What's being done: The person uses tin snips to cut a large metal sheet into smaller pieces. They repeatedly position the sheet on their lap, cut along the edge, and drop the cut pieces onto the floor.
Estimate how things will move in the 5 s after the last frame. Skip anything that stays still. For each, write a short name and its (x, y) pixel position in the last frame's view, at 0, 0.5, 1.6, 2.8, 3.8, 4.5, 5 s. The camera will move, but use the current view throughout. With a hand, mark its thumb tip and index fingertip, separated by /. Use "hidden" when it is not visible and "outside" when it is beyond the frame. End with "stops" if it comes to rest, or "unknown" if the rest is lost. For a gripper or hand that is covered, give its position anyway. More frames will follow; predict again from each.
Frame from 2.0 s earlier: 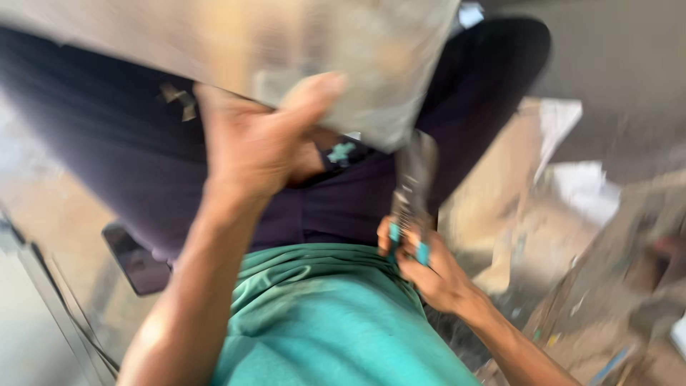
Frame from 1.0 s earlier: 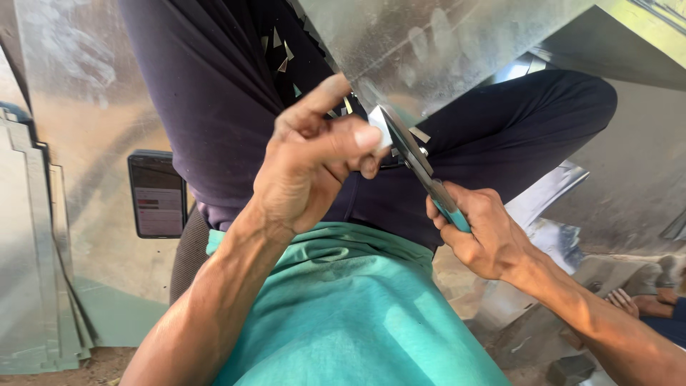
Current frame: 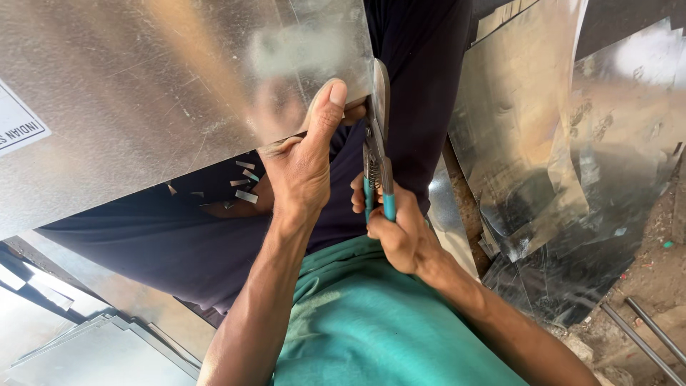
tin snips with teal handles: (378, 145) (415, 151) (382, 175) (336, 186) (288, 202) (356, 187) (355, 178)
metal sheet with white label: (161, 91) (121, 90) (123, 190) outside stops
plain shiny metal sheet: hidden hidden hidden hidden (102, 105) (141, 169) (146, 185)
left hand: (339, 96)/(334, 75) (323, 108)/(316, 116) outside/(31, 243) unknown
right hand: (379, 225)/(360, 197) (441, 190)/(439, 185) (407, 215)/(400, 204) (377, 227)/(364, 218) (330, 257)/(313, 242) (364, 269)/(332, 217) (373, 250)/(356, 236)

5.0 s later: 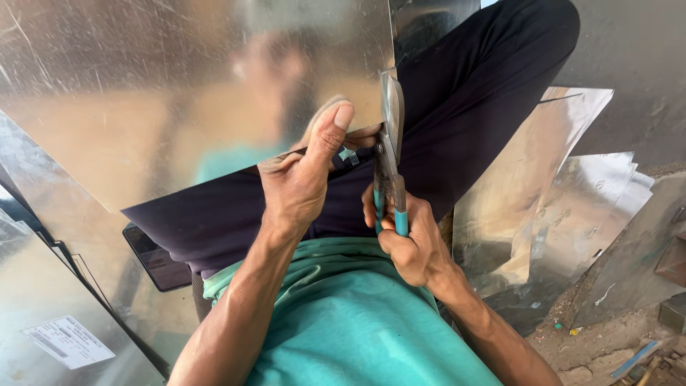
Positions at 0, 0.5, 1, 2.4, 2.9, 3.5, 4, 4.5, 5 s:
tin snips with teal handles: (390, 159) (391, 165) (420, 163) (387, 186) (297, 173) (421, 160) (349, 201) (328, 179) (374, 186)
plain shiny metal sheet: (193, 86) (123, 82) (123, 67) (191, 89) (125, 97) (221, 71) (279, 50) (296, 52) (276, 31)
left hand: (342, 120)/(344, 98) (344, 90)/(323, 88) (310, 138)/(287, 115) (262, 109)/(278, 93) (164, 197)/(101, 144) (296, 169)/(293, 150) (204, 179)/(206, 160) (231, 169)/(200, 159) (153, 101)/(173, 98)
right hand: (388, 234)/(372, 216) (409, 212)/(406, 211) (414, 227)/(400, 227) (397, 258)/(376, 235) (348, 231)/(315, 200) (453, 222)/(435, 204) (390, 260)/(362, 230) (372, 241)/(352, 217) (417, 219)/(414, 219)

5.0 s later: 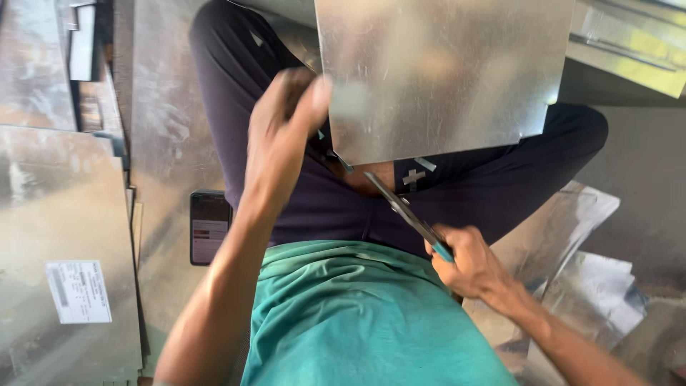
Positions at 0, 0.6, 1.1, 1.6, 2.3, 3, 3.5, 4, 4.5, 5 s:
tin snips with teal handles: (409, 217) (433, 231) (495, 188) (419, 193) (444, 184) (433, 222) (406, 177) (421, 199) (444, 194) (439, 197)
plain shiny metal sheet: (439, 73) outside outside (498, 27) (486, 29) (448, 59) (442, 71) (450, 78) (375, 64) (364, 74)
left hand: (330, 87)/(332, 91) (318, 26)/(310, 18) outside (333, 140)/(335, 125) (337, 74)/(325, 74) (387, 114)/(386, 120) (339, 123)/(344, 114) (349, 32)/(355, 71) (468, 128)/(468, 118) (468, 117)/(466, 113)
right hand: (441, 254)/(436, 254) (436, 274)/(438, 275) (485, 243)/(467, 233) (454, 251)/(430, 224) (484, 217)/(480, 218) (445, 275)/(435, 264) (414, 233)/(405, 219) (440, 250)/(422, 240) (425, 248)/(416, 229) (415, 255)/(405, 248)

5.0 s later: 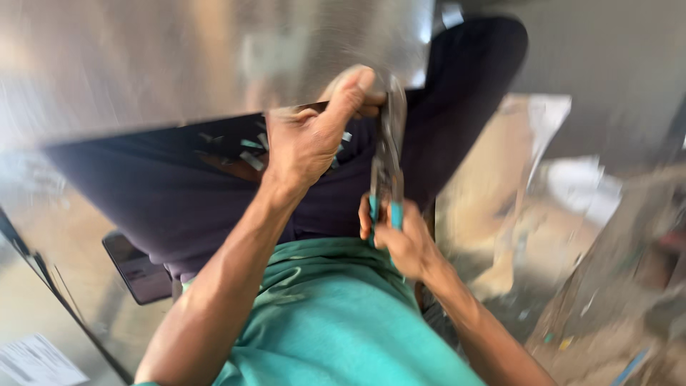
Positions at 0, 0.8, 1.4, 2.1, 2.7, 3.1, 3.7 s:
tin snips with teal handles: (388, 161) (320, 162) (340, 176) (399, 180) (405, 147) (404, 142) (413, 155)
plain shiny metal sheet: (214, 59) (260, 27) (250, 44) (209, 22) (251, 3) outside (226, 13)
left hand: (365, 70)/(368, 63) (247, 145)/(200, 90) (235, 146)/(219, 110) (216, 109)/(217, 90) (404, 84)/(401, 75) (389, 70)/(379, 66) outside/(89, 70)
right hand: (378, 233)/(367, 228) (357, 236)/(320, 187) (368, 222)/(362, 217) (405, 231)/(401, 233) (382, 214)/(372, 177) (406, 191)/(407, 189) (420, 209)/(414, 205)

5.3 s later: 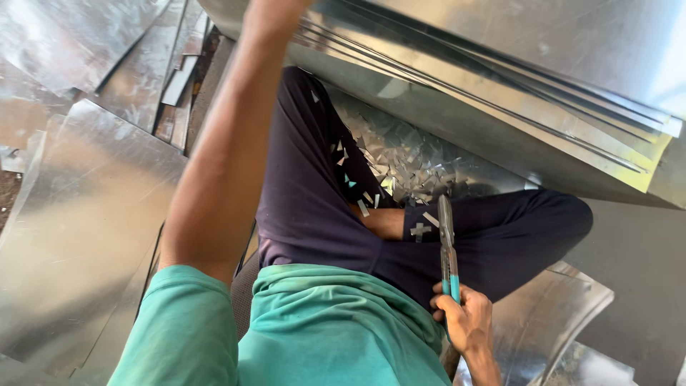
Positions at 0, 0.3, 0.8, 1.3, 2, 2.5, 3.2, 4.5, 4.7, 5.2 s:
tin snips with teal handles: (448, 252) (436, 250) (417, 198) (451, 219) (446, 270) (432, 231) (454, 253) (393, 230) (394, 225) (400, 229)
plain shiny metal sheet: (536, 43) (477, 82) (400, 78) (424, 87) (485, 153) (459, 139) (406, 116) (397, 129) stops
left hand: outside/(325, 4) (373, 135)/(364, 134) (334, 158)/(328, 151) (356, 100)/(345, 102) (404, 172)/(410, 172) (385, 173)/(391, 167) (442, 176)/(444, 174) (361, 186)/(355, 136) (365, 189)/(357, 138) (355, 185)/(357, 143)
right hand: (442, 300)/(436, 292) (439, 297)/(429, 293) (455, 238)/(434, 222) (494, 252)/(487, 241) (443, 319)/(430, 295) (434, 282)/(428, 274) (422, 301)/(414, 279) (406, 290)/(384, 246) (405, 287)/(384, 241) (411, 278)/(408, 271)

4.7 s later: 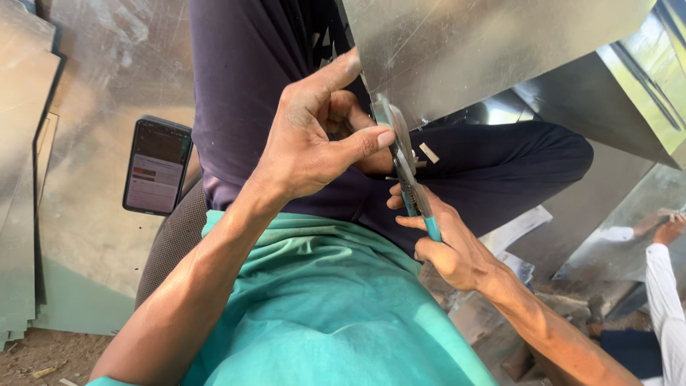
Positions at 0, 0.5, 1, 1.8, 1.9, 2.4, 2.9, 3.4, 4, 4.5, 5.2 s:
tin snips with teal handles: (407, 172) (411, 173) (465, 201) (452, 190) (463, 181) (466, 229) (483, 278) (470, 214) (435, 163) (410, 138) (438, 175)
plain shiny metal sheet: (477, 51) (482, 58) (486, 14) (495, 17) outside outside outside outside outside outside outside
left hand: (386, 136)/(374, 49) (377, 135)/(377, 61) (484, 124)/(475, 111) (498, 126)/(480, 116) (489, 120)/(463, 120) (531, 186)/(505, 183) (471, 253)/(455, 262) (463, 196)/(464, 207) (393, 26)/(394, 30) (399, 48)/(393, 48) (439, 103)/(436, 89)
right hand: (424, 251)/(392, 190) (425, 234)/(420, 224) (429, 256)/(419, 232) (454, 238)/(462, 236) (469, 234)/(477, 222) (439, 265)/(431, 255) (515, 275)/(485, 256) (474, 274)/(439, 244) (417, 225)/(403, 207) (403, 204)/(392, 182) (407, 246)/(398, 198)

